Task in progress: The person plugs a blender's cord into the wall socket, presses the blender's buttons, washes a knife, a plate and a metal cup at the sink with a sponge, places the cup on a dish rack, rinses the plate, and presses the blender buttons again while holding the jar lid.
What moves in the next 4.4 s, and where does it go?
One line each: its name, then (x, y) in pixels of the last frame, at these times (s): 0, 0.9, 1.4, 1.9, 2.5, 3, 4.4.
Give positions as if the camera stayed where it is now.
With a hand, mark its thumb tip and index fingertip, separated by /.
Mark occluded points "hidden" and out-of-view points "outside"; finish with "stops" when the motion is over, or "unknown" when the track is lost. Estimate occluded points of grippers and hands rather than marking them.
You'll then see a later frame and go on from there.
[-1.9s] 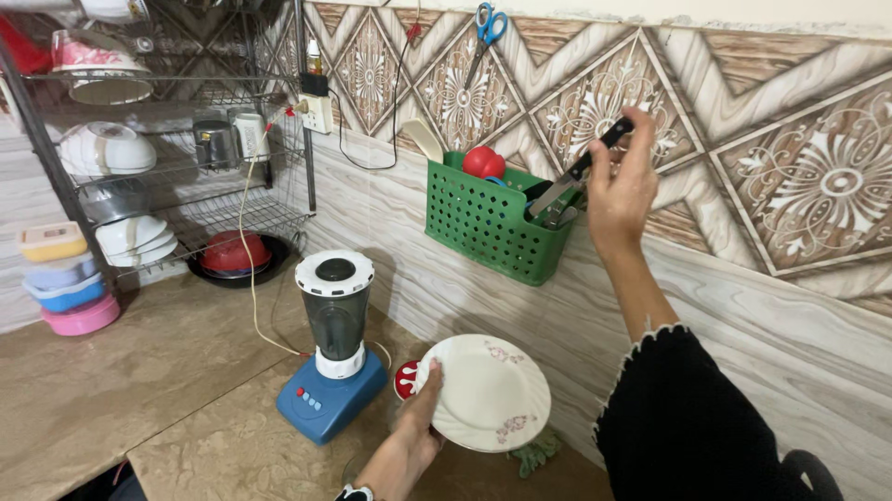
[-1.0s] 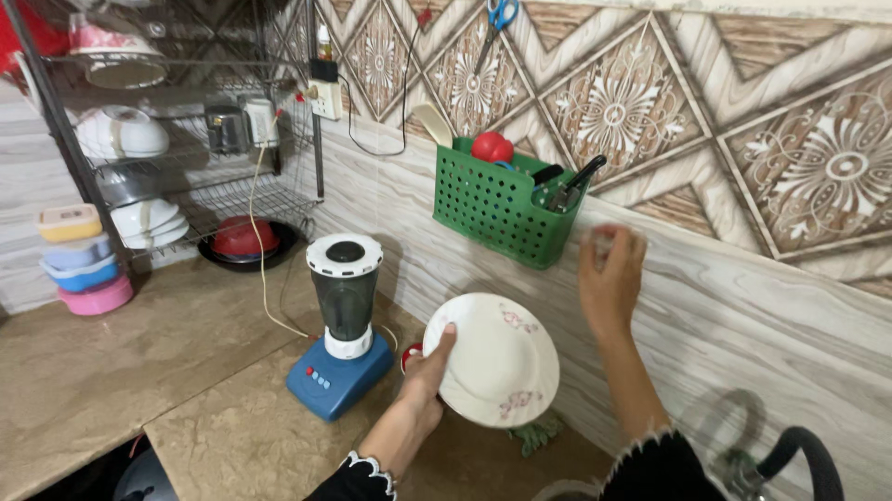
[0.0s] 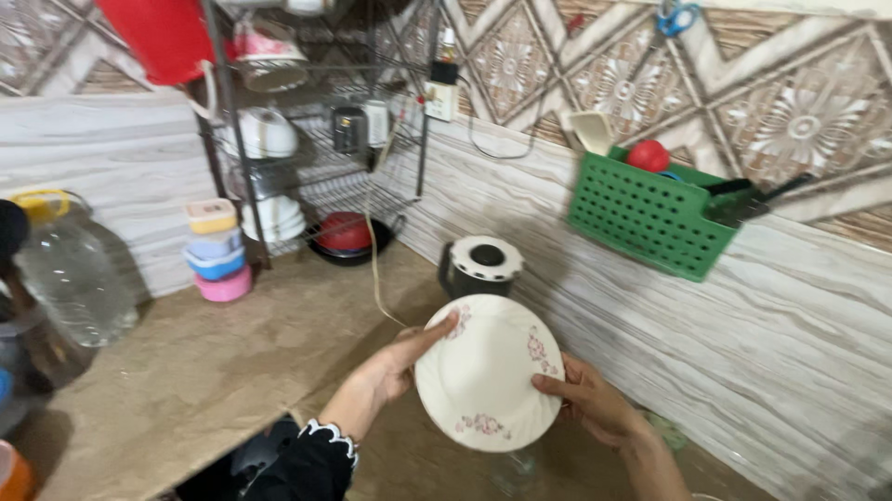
white plate with pink flowers: (488, 372) (355, 71) outside outside outside outside hidden
left hand: (456, 318)/(463, 332) (289, 107)/(291, 89) outside outside outside outside outside
right hand: (533, 377)/(522, 366) (385, 92)/(393, 77) outside outside outside outside outside

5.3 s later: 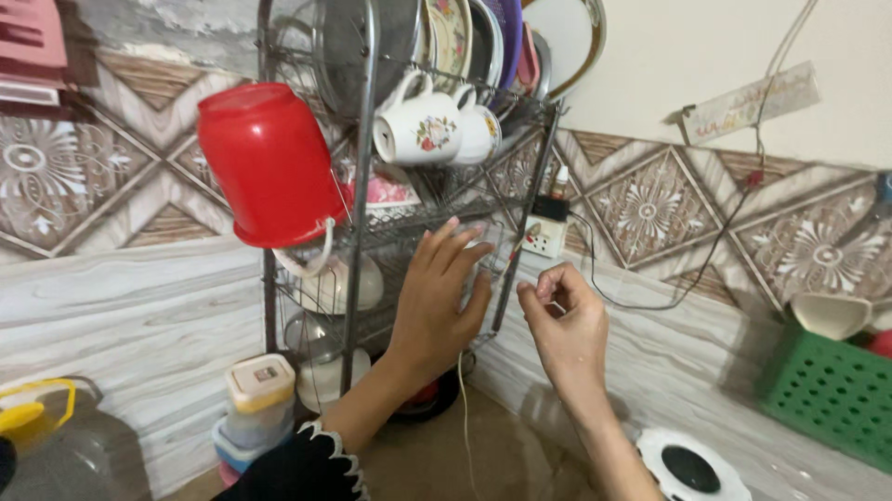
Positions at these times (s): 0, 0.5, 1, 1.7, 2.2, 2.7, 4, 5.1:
left hand: (483, 279)/(487, 246) (585, 426)/(615, 405) outside outside outside outside outside outside
right hand: (523, 285)/(539, 296) (606, 459)/(611, 448) outside outside outside outside outside outside

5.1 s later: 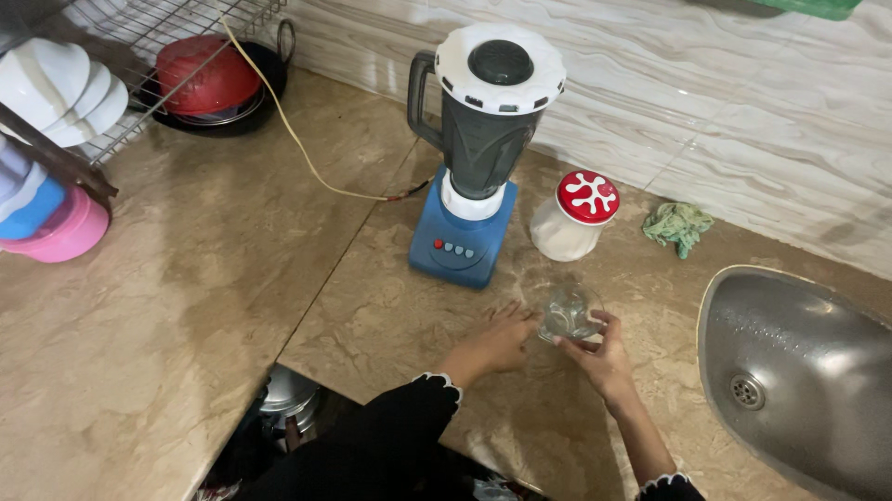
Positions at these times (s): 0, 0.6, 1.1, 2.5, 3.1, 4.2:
clear glass mug: (567, 315) (551, 307) (557, 301) (563, 292) stops
dark blender jar with white lid: (489, 120) (489, 120) (489, 120) (476, 110) (481, 120) (467, 108)
left hand: (520, 353)/(540, 312) (523, 338)/(527, 295) (529, 332)/(524, 307) (442, 49)/(435, 104) (434, 69)/(433, 110) (459, 64)/(431, 114)
right hand: (559, 340)/(596, 312) (587, 271)/(576, 262) (580, 235)/(572, 234) (482, 235)/(511, 225) (488, 236)/(512, 229) (469, 245)/(518, 216)

